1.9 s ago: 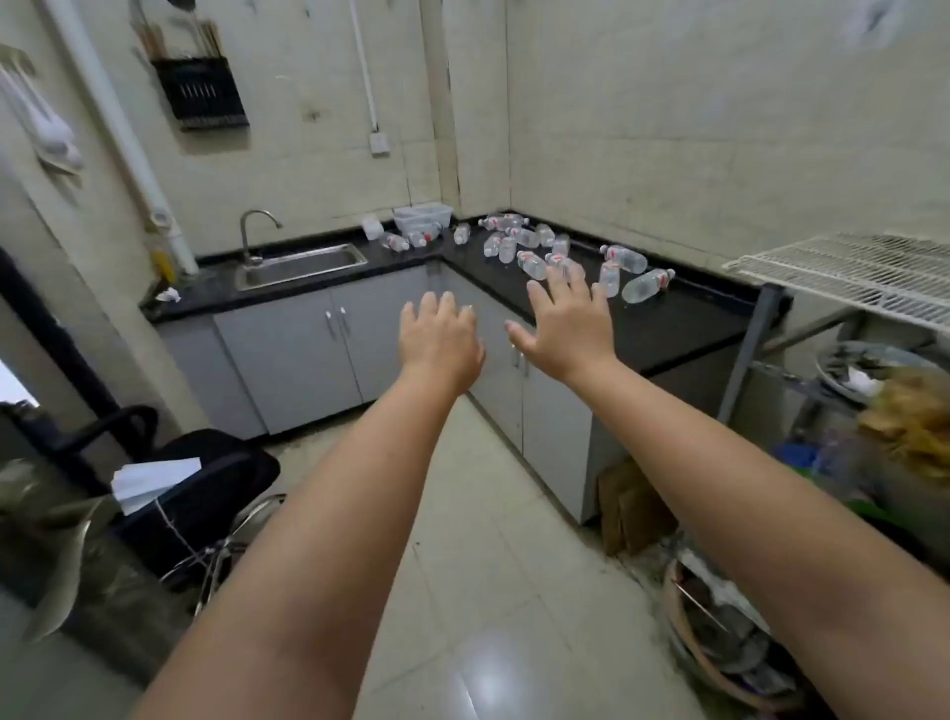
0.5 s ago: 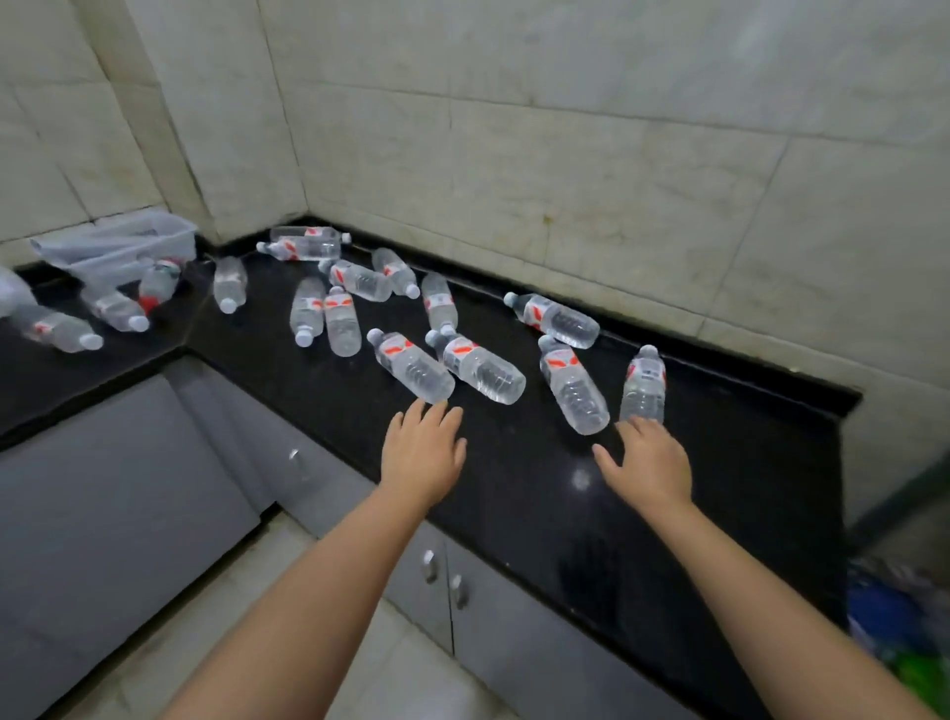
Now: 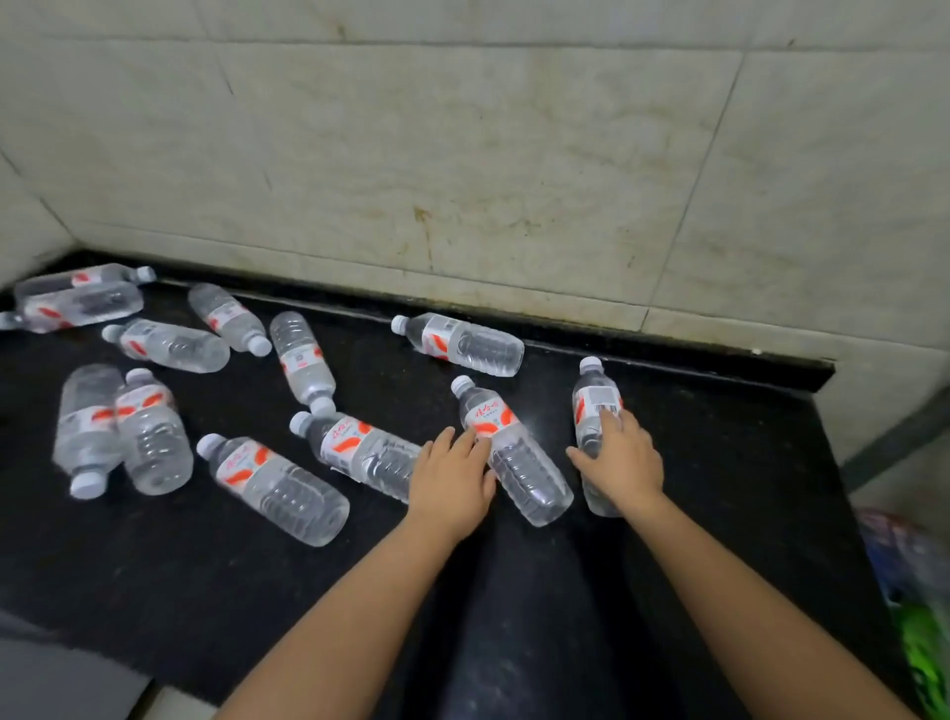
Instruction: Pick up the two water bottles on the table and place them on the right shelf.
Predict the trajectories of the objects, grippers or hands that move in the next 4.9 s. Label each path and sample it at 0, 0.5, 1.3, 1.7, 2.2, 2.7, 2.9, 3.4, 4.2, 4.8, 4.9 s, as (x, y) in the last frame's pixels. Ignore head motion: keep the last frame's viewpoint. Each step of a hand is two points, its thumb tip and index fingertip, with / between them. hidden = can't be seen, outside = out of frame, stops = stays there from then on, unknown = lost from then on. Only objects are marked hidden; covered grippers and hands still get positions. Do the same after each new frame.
clear water bottle with white cap: (598, 435) (613, 464) (629, 556) (657, 553) outside hidden hidden outside outside outside outside
clear water bottle with white cap: (514, 453) (510, 453) (514, 526) (535, 513) (922, 503) hidden outside outside outside outside outside
left hand: (495, 464)/(489, 437) (536, 434)/(527, 421) (537, 460)/(506, 426) (578, 484)/(592, 430) outside unknown
right hand: (566, 447)/(602, 414) (598, 479)/(622, 431) (588, 487)/(628, 457) (602, 536)/(659, 479) outside unknown

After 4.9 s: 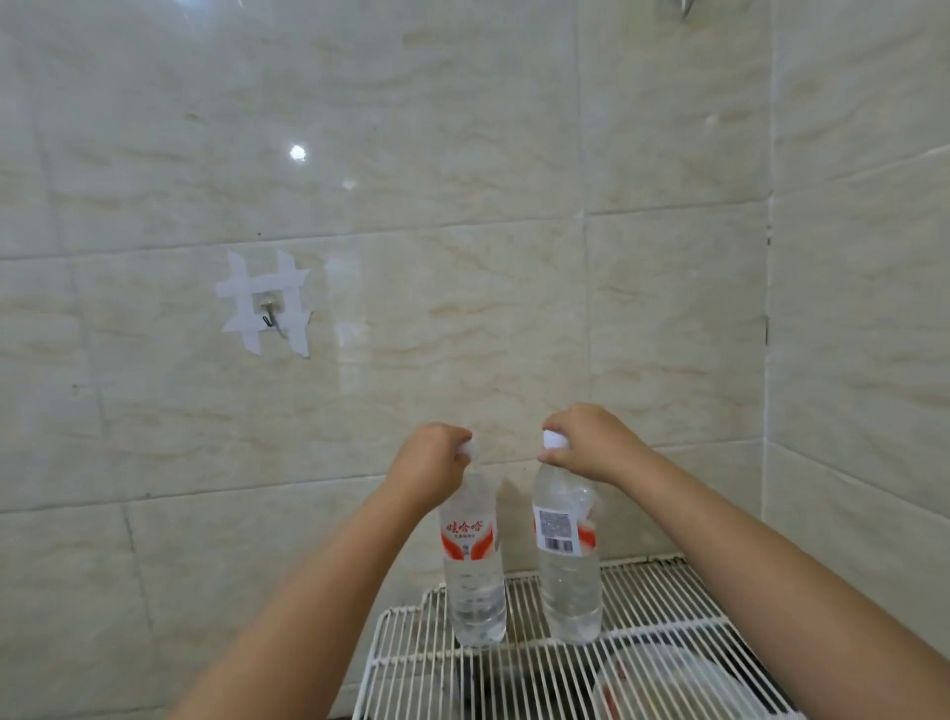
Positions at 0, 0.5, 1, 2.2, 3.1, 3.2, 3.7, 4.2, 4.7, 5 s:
clear water bottle with white cap: (567, 539) (566, 543) (535, 526) (527, 508) stops
clear water bottle with white cap: (472, 543) (474, 542) (481, 529) (476, 523) stops
left hand: (460, 445)/(463, 423) (476, 453)/(467, 419) (472, 441)/(469, 425) outside unknown
right hand: (536, 452)/(549, 434) (532, 461)/(553, 452) (507, 451)/(526, 446) outside/(14, 688) outside outside outside outside outside outside

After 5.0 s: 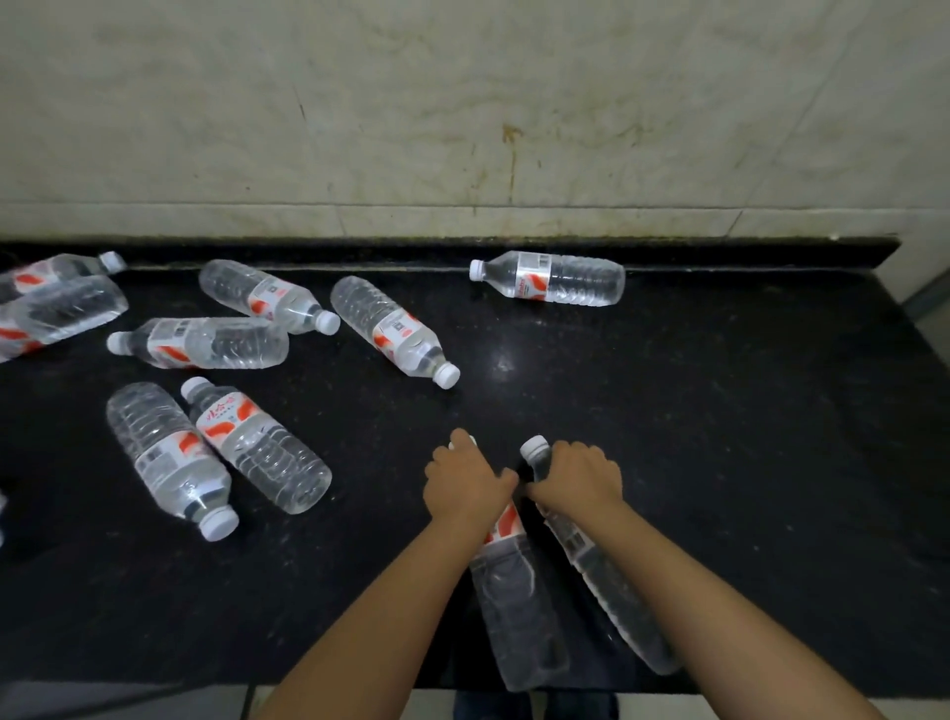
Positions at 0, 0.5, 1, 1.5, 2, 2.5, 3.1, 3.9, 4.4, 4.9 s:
clear water bottle with white cap: (601, 555) (624, 573) (731, 579) outside hidden outside outside outside outside outside
clear water bottle with white cap: (509, 564) (505, 559) (586, 540) outside outside outside outside outside outside outside
left hand: (508, 468)/(461, 441) (531, 503)/(474, 445) (652, 511)/(640, 423) outside outside outside outside outside outside outside
right hand: (525, 478)/(552, 453) (560, 500)/(598, 461) (680, 565)/(726, 521) unknown

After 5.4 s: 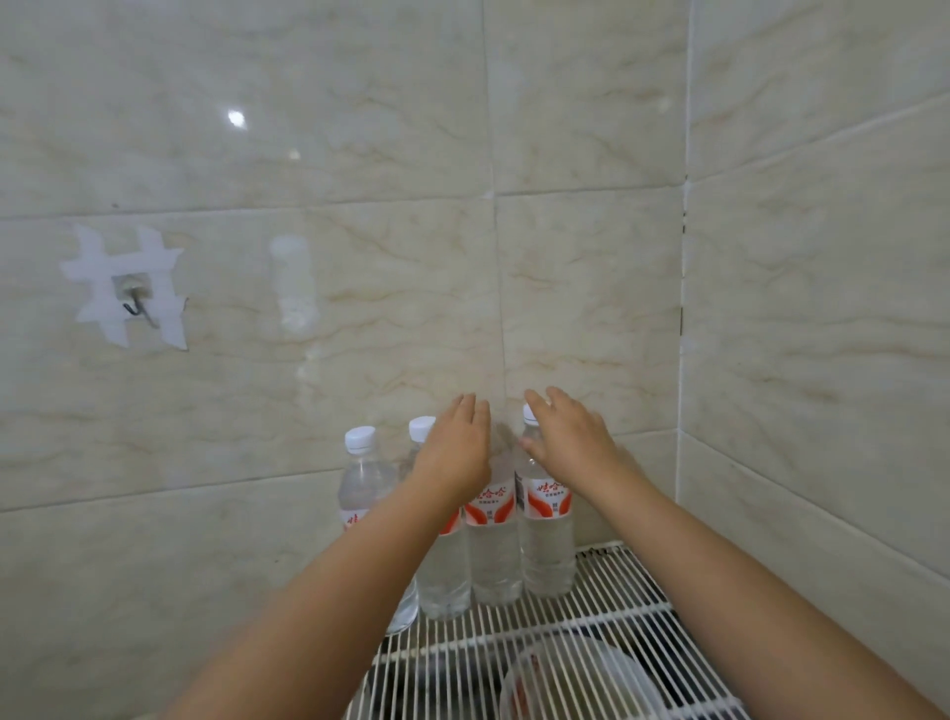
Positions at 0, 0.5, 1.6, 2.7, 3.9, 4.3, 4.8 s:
clear water bottle with white cap: (491, 508) (493, 483) stops
left hand: (469, 438)/(480, 384) (110, 678)/(97, 606) unknown
right hand: (518, 436)/(525, 386) (217, 601)/(234, 522) unknown

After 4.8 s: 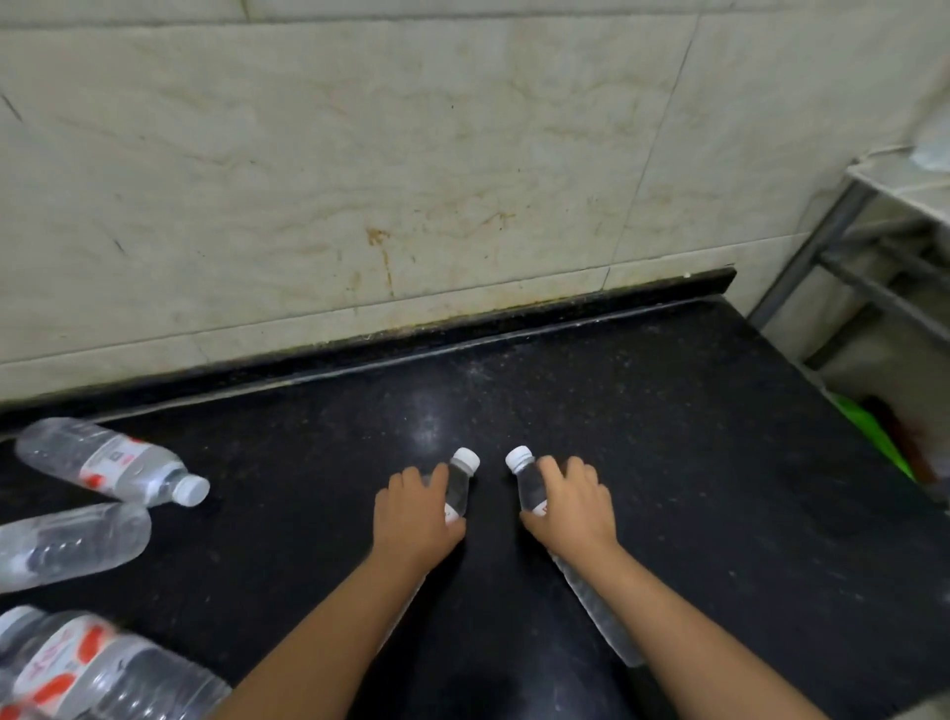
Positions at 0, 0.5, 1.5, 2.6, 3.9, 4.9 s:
clear water bottle with white cap: (576, 557) (737, 552) outside outside outside outside
clear water bottle with white cap: (426, 542) (563, 516) outside outside outside outside
left hand: (462, 507)/(442, 456) (589, 495)/(580, 443) outside outside outside outside
right hand: (527, 503)/(541, 466) (727, 527)/(728, 468) outside outside outside outside

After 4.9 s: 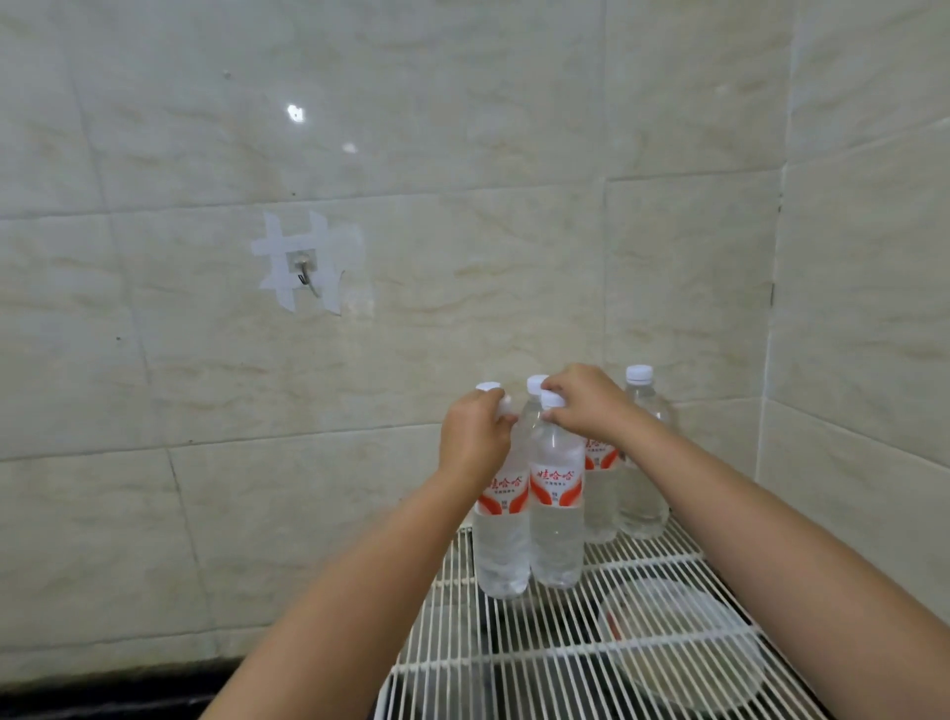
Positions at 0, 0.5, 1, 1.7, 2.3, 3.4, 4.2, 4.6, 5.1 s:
left hand: (505, 408)/(496, 396) (514, 409)/(498, 394) (509, 409)/(494, 388) (516, 419)/(502, 391) (312, 544)/(309, 514) unknown
right hand: (539, 409)/(550, 396) (543, 410)/(545, 396) (538, 414)/(547, 401) (542, 410)/(536, 378) (411, 489)/(410, 447) unknown

